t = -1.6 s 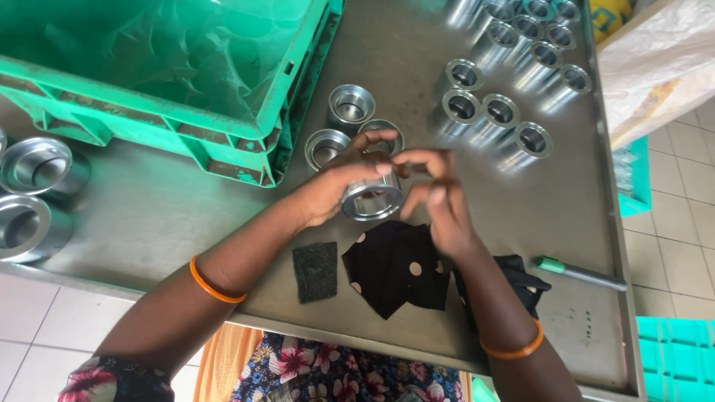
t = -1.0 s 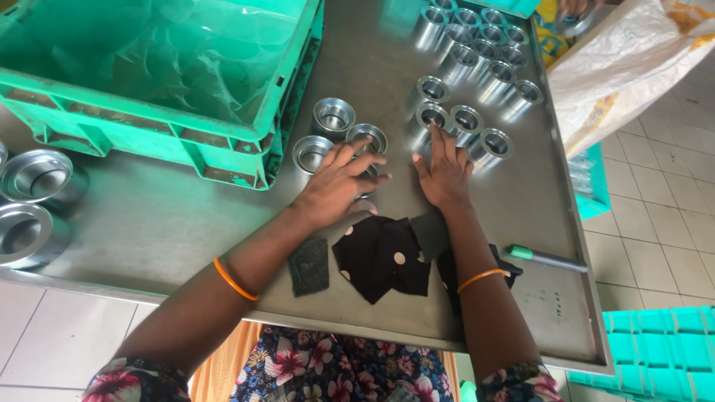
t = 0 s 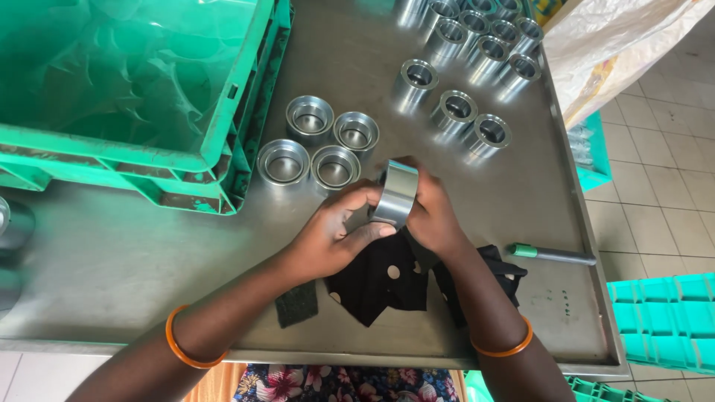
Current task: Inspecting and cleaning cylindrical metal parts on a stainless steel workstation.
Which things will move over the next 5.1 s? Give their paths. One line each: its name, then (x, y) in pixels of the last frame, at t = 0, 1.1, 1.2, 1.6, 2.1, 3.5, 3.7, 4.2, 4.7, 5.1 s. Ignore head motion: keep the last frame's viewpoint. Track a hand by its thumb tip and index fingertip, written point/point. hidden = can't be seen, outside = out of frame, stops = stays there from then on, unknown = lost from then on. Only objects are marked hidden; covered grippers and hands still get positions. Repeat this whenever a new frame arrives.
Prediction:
shiny metal ring: (335, 170) (335, 170) (335, 170) (335, 170) (335, 170) (335, 170) (335, 170) (378, 179) (358, 210) (256, 134)
shiny metal ring: (394, 194) (393, 194) (383, 183) (359, 172) (355, 195) (347, 198) (343, 179) (387, 167) (373, 206) (298, 139)
shiny metal ring: (283, 163) (283, 163) (283, 163) (283, 163) (283, 163) (283, 163) (283, 163) (296, 153) (379, 133) (393, 158)
shiny metal ring: (355, 133) (355, 133) (355, 133) (355, 133) (355, 133) (355, 133) (355, 133) (355, 133) (374, 145) (390, 171)
left hand: (391, 231)/(395, 205) (390, 214)/(396, 197) (364, 179)/(381, 175) (316, 149)/(355, 155) (311, 149)/(375, 154) (344, 186)/(318, 108) (362, 211)/(324, 110) (318, 176)/(320, 145) (383, 220)/(370, 179) (325, 133)/(267, 91)
right hand: (385, 201)/(376, 179) (410, 185)/(393, 157) (391, 182)/(389, 156) (380, 190)/(380, 145) (375, 210)/(370, 185) (411, 228)/(390, 198) (361, 219)/(364, 191) (375, 202)/(389, 188) (362, 173)/(365, 167) (373, 194)/(386, 175)

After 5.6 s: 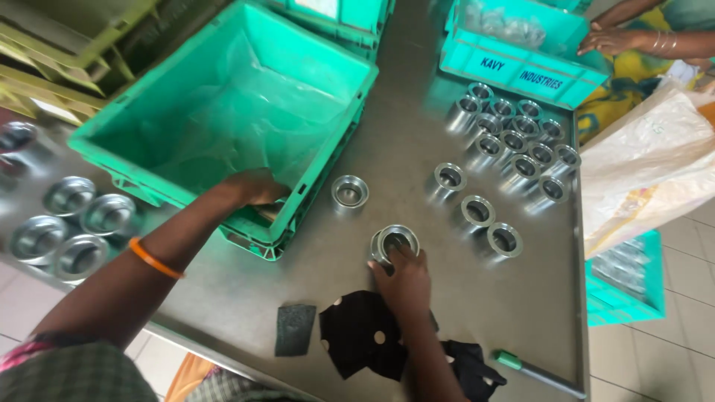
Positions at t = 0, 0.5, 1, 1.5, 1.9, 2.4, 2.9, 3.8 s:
shiny metal ring: (264, 208) hidden hidden hidden hidden hidden hidden (213, 191)
shiny metal ring: (274, 210) (258, 211) (238, 212) (219, 200) (202, 190) (217, 179) stops
shiny metal ring: (397, 243) (404, 239) (324, 143) (284, 172) (246, 160) stops
shiny metal ring: (388, 249) (383, 247) (295, 166) (255, 159) (230, 154) stops
shiny metal ring: (350, 193) (350, 193) (350, 193) (350, 193) (350, 193) (384, 170) (298, 146) (271, 142)
left hand: (292, 194)/(273, 196) (281, 206)/(265, 199) (258, 206)/(258, 196) (258, 193)/(261, 193) (241, 189)/(242, 185) (254, 187)/(241, 180) (253, 181)/(233, 179) unknown
right hand: (370, 265)/(387, 254) (380, 258)/(396, 252) (322, 178)/(336, 126) (292, 196)/(279, 192) (347, 191)/(350, 180) (385, 188)/(389, 179) (300, 148)/(288, 151) (462, 292)/(463, 278)

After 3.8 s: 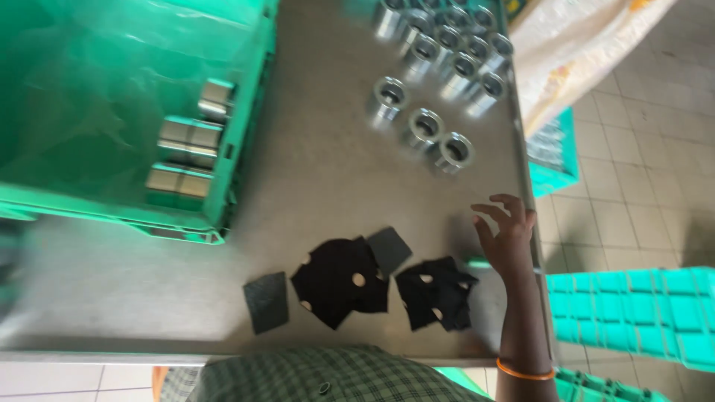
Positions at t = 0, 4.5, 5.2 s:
right hand: (475, 222)/(475, 209) (483, 258)/(485, 246) (446, 77)/(461, 52)

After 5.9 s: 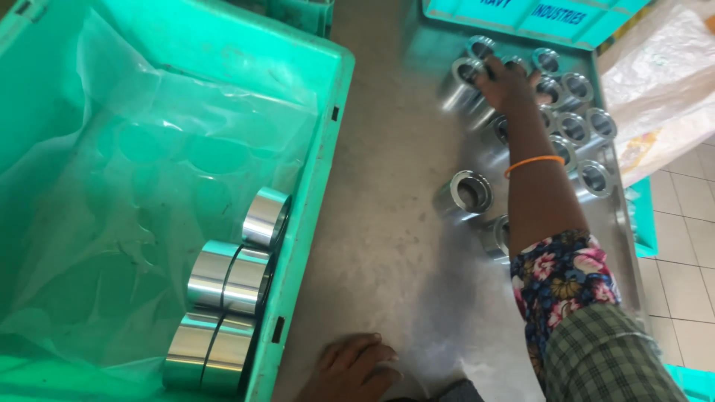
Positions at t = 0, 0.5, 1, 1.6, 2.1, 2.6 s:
shiny metal ring: (466, 194) (466, 194) (461, 258) (507, 284) stops
shiny metal ring: (499, 237) (508, 254) (520, 279) (561, 303) stops
shiny metal ring: (466, 76) (450, 148) (457, 211) (493, 227) stops
shiny metal ring: (480, 49) (460, 119) (475, 179) (505, 189) stops
shiny metal ring: (515, 67) (501, 130) (521, 193) (555, 208) stops
shiny metal ring: hidden (533, 137) (523, 187) (528, 214) (528, 214) (518, 191)
shiny metal ring: hidden (561, 201) (577, 234) (599, 281) stops
shiny metal ring: (545, 61) (545, 61) (545, 61) (564, 83) (553, 98) (516, 151)
shiny metal ring: (575, 88) (575, 88) (575, 88) (592, 103) (582, 119) (549, 150)
shiny metal ring: (599, 125) (599, 125) (599, 125) (599, 125) (610, 153) (591, 184)
shiny metal ring: (592, 180) (592, 180) (592, 180) (592, 180) (592, 180) (595, 217)
left hand: (384, 391)/(391, 377) outside/(410, 376) outside/(411, 367) (361, 382)/(362, 383) (380, 388)/(379, 383) (400, 389)/(405, 352)
right hand: (477, 76)/(490, 56) (448, 145)/(462, 116) (446, 187)/(452, 159) (537, 96)/(562, 78) (518, 121)/(542, 105) (501, 168)/(511, 150)

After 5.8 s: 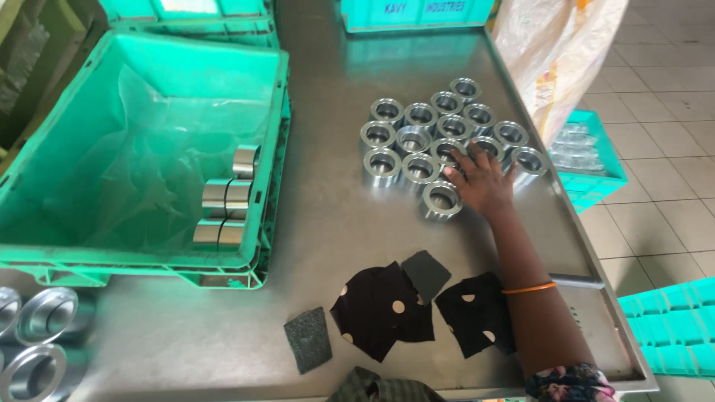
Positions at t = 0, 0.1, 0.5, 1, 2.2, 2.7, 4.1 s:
shiny metal ring: (382, 165) (382, 165) (382, 165) (382, 165) (398, 171) (392, 198) (388, 190)
shiny metal ring: (420, 171) (420, 171) (420, 171) (442, 128) stops
shiny metal ring: (448, 153) (448, 153) (448, 153) (473, 112) stops
shiny metal ring: (485, 150) (482, 147) (506, 110) stops
shiny metal ring: hidden hidden hidden (502, 153) (517, 141) stops
right hand: (445, 171)/(454, 148) (442, 168)/(452, 146) (441, 165)/(451, 145) (417, 166)/(427, 131) (431, 172)/(426, 160) (410, 192)/(391, 166) (397, 199)/(386, 163)

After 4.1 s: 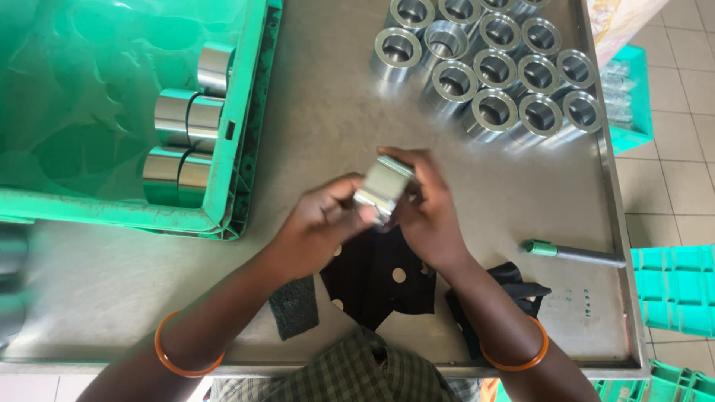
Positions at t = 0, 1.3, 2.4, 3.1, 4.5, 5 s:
shiny metal ring: (383, 188) (344, 195) (308, 147) stops
shiny metal ring: (492, 115) (492, 115) (423, 172) (396, 197) (406, 239) (382, 201)
left hand: (371, 213)/(384, 200) (301, 143)/(361, 152) (365, 182)/(358, 154) (390, 234)/(397, 210) (405, 289)/(415, 238) (392, 264)/(389, 234)
right hand: (391, 190)/(386, 145) (368, 222)/(364, 188) (433, 180)/(432, 151) (403, 189)/(393, 153) (409, 192)/(412, 190) (400, 218)/(402, 199)

